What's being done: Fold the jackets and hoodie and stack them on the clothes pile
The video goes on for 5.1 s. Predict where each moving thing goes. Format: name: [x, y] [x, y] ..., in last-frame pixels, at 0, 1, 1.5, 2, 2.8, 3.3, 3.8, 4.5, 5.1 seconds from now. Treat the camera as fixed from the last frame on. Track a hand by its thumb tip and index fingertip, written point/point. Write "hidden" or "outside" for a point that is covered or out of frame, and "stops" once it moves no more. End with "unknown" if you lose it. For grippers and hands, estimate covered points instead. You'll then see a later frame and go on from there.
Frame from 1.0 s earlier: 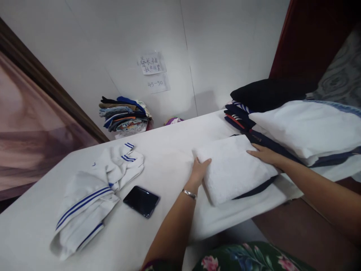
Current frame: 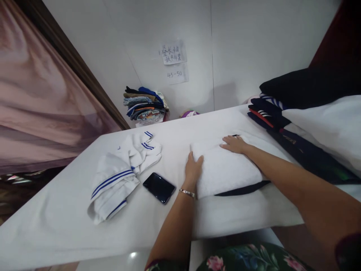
folded white and navy garment: [226, 168] [227, 162] [227, 160] [226, 159] [227, 160] [225, 161] [226, 165] [229, 163] [226, 166]
left hand: [201, 156]/[192, 151] [227, 189]/[229, 173] [222, 183]/[227, 173] [219, 184]/[223, 178] [217, 181]/[220, 182] [220, 173]/[215, 159] [219, 172]/[214, 157] [210, 165]/[205, 155] [197, 158]/[192, 154]
right hand: [219, 145]/[219, 140] [258, 181]/[249, 164] [255, 181]/[247, 164] [258, 175]/[248, 167] [229, 173]/[225, 159] [231, 175]/[228, 161] [224, 146]/[224, 140] [256, 155]/[257, 149] [249, 154]/[248, 147]

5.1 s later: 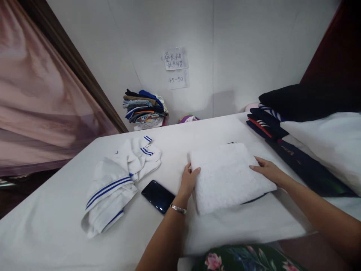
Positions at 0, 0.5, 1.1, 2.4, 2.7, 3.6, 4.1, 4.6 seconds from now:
left hand: [199, 168]/[193, 163] [200, 169]/[193, 165] [200, 169]/[194, 164] [242, 188]/[244, 186] [239, 191]/[242, 187] [223, 183]/[221, 176] [194, 173]/[193, 174] unknown
right hand: [251, 165]/[248, 157] [224, 156]/[223, 148] [252, 162]/[254, 157] [266, 189]/[267, 173] [264, 191]/[264, 171] [262, 168]/[260, 160] [252, 167]/[243, 161] [255, 169]/[244, 161]

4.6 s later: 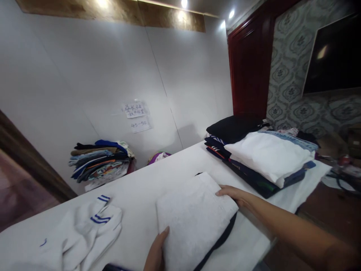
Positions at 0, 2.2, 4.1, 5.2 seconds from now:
folded white and navy garment: [195, 218] [207, 217] [208, 211] [204, 218]
right hand: [217, 195]/[209, 190] [198, 181]/[199, 179] [202, 187]/[200, 178] [241, 216]/[230, 204]

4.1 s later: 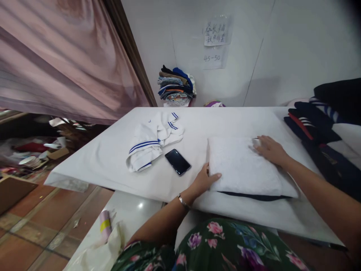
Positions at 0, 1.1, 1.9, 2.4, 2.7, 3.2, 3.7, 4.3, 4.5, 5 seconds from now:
folded white and navy garment: [246, 166] [245, 167] [246, 161] [238, 150] [240, 148] [238, 148] [240, 148] [242, 145] stops
right hand: [254, 147]/[256, 139] [288, 193]/[282, 177] [279, 156]/[271, 149] [273, 152]/[276, 149] [281, 170]/[285, 158] [270, 167]/[259, 158] [274, 174]/[278, 166] [249, 177]/[242, 169] [240, 177]/[238, 165] [235, 171]/[234, 159]

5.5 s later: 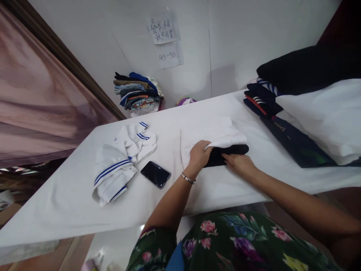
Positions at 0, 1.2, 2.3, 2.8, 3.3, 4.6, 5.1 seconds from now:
folded white and navy garment: [212, 139] [210, 141] [210, 144] [212, 143] [209, 145] [205, 151] [221, 150]
left hand: [210, 146]/[214, 145] [214, 161]/[217, 152] [214, 158]/[219, 151] [199, 146]/[197, 141] [189, 140]/[184, 142] [187, 145]/[185, 147] [194, 146]/[192, 145]
right hand: [227, 160]/[223, 156] [231, 166]/[224, 159] [221, 154]/[219, 141] [224, 149]/[223, 138] [231, 141]/[236, 130] [235, 142]/[230, 132] [267, 144]/[260, 120]

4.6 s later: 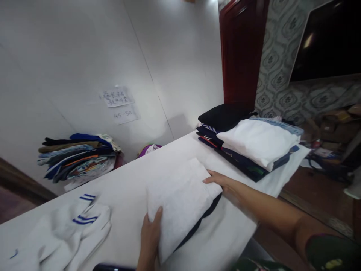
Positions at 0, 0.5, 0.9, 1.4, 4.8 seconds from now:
folded white and navy garment: [180, 205] [197, 197] [210, 204] [229, 180] hidden
left hand: [159, 206]/[156, 209] [167, 204]/[165, 203] [170, 208]/[177, 214] [183, 179]/[186, 178] unknown
right hand: [204, 183]/[197, 172] [225, 178]/[213, 158] [236, 185]/[221, 165] [257, 156]/[241, 138] [205, 218]/[200, 211]

